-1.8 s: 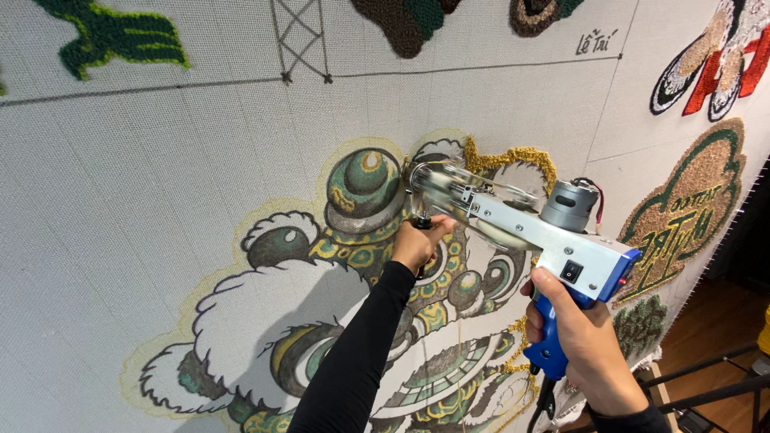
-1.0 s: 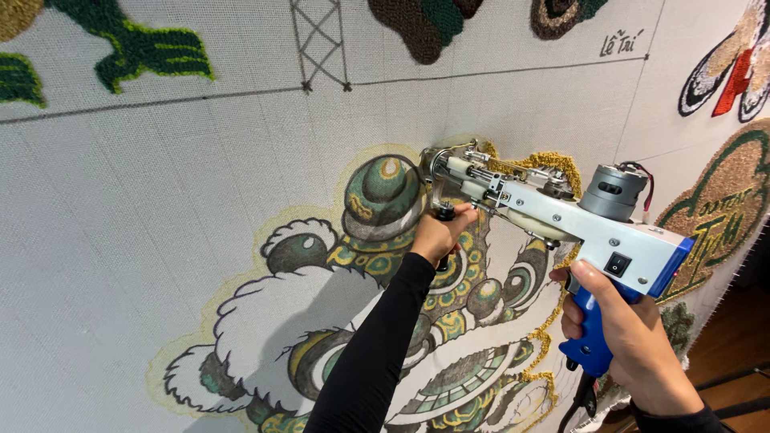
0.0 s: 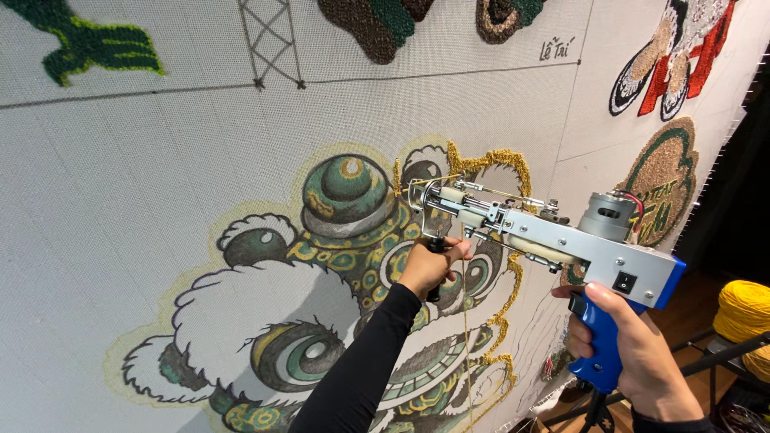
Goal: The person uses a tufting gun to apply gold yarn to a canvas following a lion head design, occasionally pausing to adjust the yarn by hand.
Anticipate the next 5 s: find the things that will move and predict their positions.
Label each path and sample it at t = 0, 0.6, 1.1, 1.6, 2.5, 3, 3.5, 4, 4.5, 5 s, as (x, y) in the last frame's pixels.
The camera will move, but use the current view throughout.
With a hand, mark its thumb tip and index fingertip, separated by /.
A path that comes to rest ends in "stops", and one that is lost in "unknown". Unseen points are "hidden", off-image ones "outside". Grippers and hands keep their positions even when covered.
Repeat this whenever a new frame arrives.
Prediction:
blue and silver tufting gun: (575, 243) (565, 238) (520, 226) (515, 222) (536, 211) (586, 224) (565, 234) (551, 227) (515, 217) (519, 202)
left hand: (467, 244)/(468, 249) (461, 244)/(459, 249) (440, 222)/(438, 229) (432, 217)/(433, 221) (436, 206)/(436, 194) (466, 226)/(466, 231) (460, 236)/(458, 247) (454, 231)/(453, 235) (434, 215)/(434, 216) (433, 200)/(436, 202)
right hand: (592, 287)/(560, 298) (580, 279)/(549, 289) (523, 265)/(510, 274) (515, 257)/(510, 264) (532, 246)/(511, 261) (599, 269)/(579, 271) (573, 275)/(547, 287) (557, 269)/(539, 276) (511, 253)/(505, 267) (515, 238)/(512, 247)

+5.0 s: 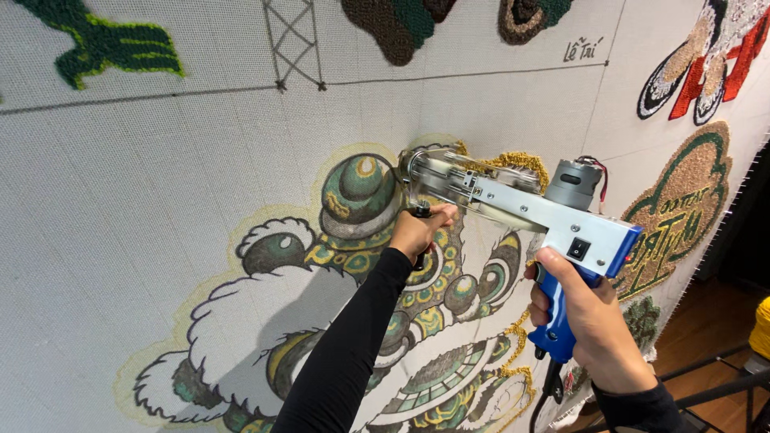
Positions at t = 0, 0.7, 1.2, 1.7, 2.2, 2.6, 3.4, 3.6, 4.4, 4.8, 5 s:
blue and silver tufting gun: (545, 214) (579, 216) (629, 243) (601, 244) (587, 239) (544, 227) (552, 207) (557, 208) (547, 263) (446, 317) (436, 329)
left hand: (451, 210)/(453, 212) (470, 219)/(467, 218) (497, 237)/(498, 240) (482, 243)/(479, 250) (476, 238)/(475, 244) (452, 220)/(452, 227) (453, 202)/(457, 203) (456, 200)/(460, 199) (438, 278)/(444, 272) (372, 345)/(372, 342) (358, 358)/(361, 358)
right hand: (544, 254)/(539, 262) (587, 260)/(556, 272) (647, 295)/(611, 299) (617, 291)/(578, 302) (598, 287)/(567, 298) (542, 269)/(530, 280) (550, 246)/(543, 254) (557, 251)/(547, 257) (608, 273)/(591, 254) (435, 197)/(441, 183) (416, 187)/(423, 176)

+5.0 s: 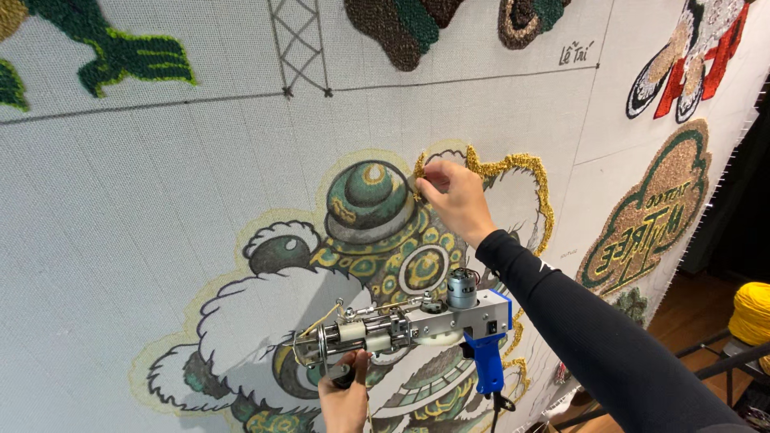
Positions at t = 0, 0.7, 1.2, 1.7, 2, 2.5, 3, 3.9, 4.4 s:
blue and silver tufting gun: (442, 322) (450, 321) (456, 329) (457, 332) (485, 326) (594, 367) (621, 378) (631, 368) (637, 310)
left hand: (365, 354)/(367, 354) (375, 355)/(377, 357) (378, 360)/(379, 362) (377, 362)/(378, 364) (404, 350)/(399, 352) (489, 356)/(475, 358) (506, 360)/(496, 354) (523, 355)/(513, 353) (515, 295)/(504, 288)
right hand: (419, 181)/(425, 170) (432, 186)/(434, 178) (417, 198)/(424, 196) (465, 224)/(463, 223) (585, 323)/(531, 333) (594, 388)/(574, 374) (647, 412)/(629, 394) (666, 407)/(636, 384) (672, 355)/(640, 358)

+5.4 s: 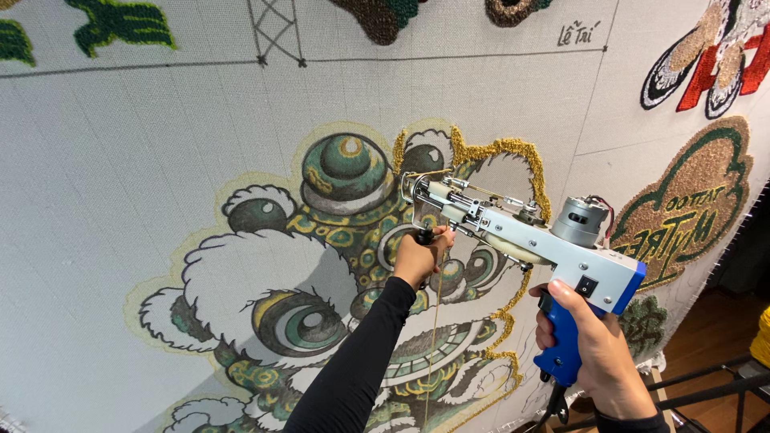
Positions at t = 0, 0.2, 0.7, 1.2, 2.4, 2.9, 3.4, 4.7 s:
blue and silver tufting gun: (550, 248) (550, 248) (536, 240) (497, 230) (494, 228) (559, 241) (572, 231) (516, 214)
left hand: (450, 233)/(449, 233) (449, 233)/(448, 233) (445, 227)/(442, 229) (427, 217)/(426, 222) (424, 213)/(421, 211) (448, 229)/(448, 235) (459, 222)/(457, 225) (433, 206)/(432, 210)
right hand: (555, 286)/(536, 295) (553, 285)/(533, 294) (536, 275)/(522, 286) (486, 265)/(484, 268) (480, 261)/(479, 268) (565, 283)/(533, 291) (576, 274)/(544, 283) (503, 249)/(492, 257)

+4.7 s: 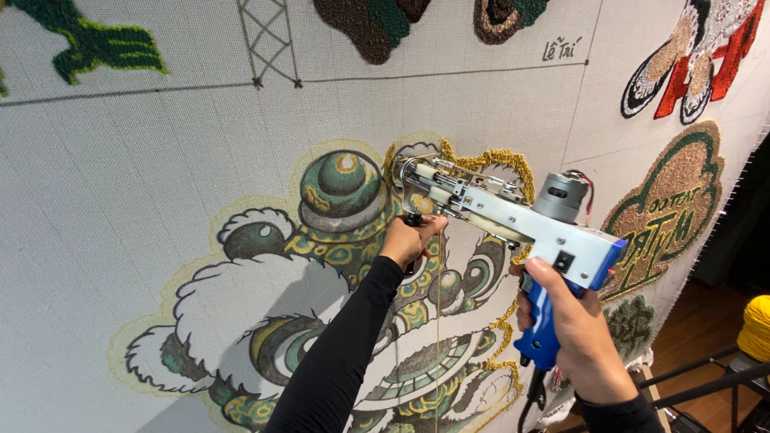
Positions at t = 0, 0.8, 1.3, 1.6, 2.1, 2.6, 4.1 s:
blue and silver tufting gun: (533, 225) (513, 211) (523, 198) (556, 213) (603, 226) (604, 227) (518, 217)
left hand: (443, 220)/(440, 224) (429, 204)/(427, 208) (436, 191)/(435, 196) (451, 204)/(448, 197) (482, 215)/(479, 209) (481, 226)/(482, 226) (434, 212)/(432, 215)
right hand: (533, 262)/(518, 271) (505, 247)/(496, 266) (515, 235)/(508, 244) (555, 250)/(524, 262) (614, 271)/(574, 282) (618, 272)/(578, 283) (514, 255)/(501, 271)

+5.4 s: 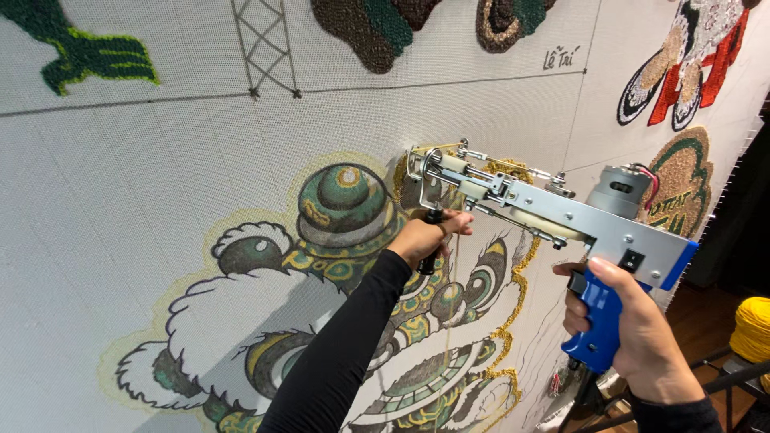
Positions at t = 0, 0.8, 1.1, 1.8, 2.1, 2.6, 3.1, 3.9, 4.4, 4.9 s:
blue and silver tufting gun: (585, 218) (584, 234) (574, 226) (529, 208) (530, 199) (550, 206) (605, 225) (569, 219) (531, 209) (532, 194)
left hand: (465, 218)/(470, 219) (466, 237)/(465, 242) (463, 231)/(460, 237) (434, 209)/(431, 214) (435, 199)/(434, 201) (449, 206)/(444, 197) (474, 224)/(471, 226) (462, 226)/(459, 231) (438, 209)/(433, 214) (438, 194)/(435, 202)
right hand: (597, 262)/(558, 273) (595, 273)/(561, 289) (586, 265)/(553, 280) (527, 245)/(514, 268) (528, 237)/(514, 261) (555, 241)/(531, 261) (620, 267)/(573, 282) (581, 257)/(548, 273) (529, 247)/(510, 267) (527, 229)/(512, 254)

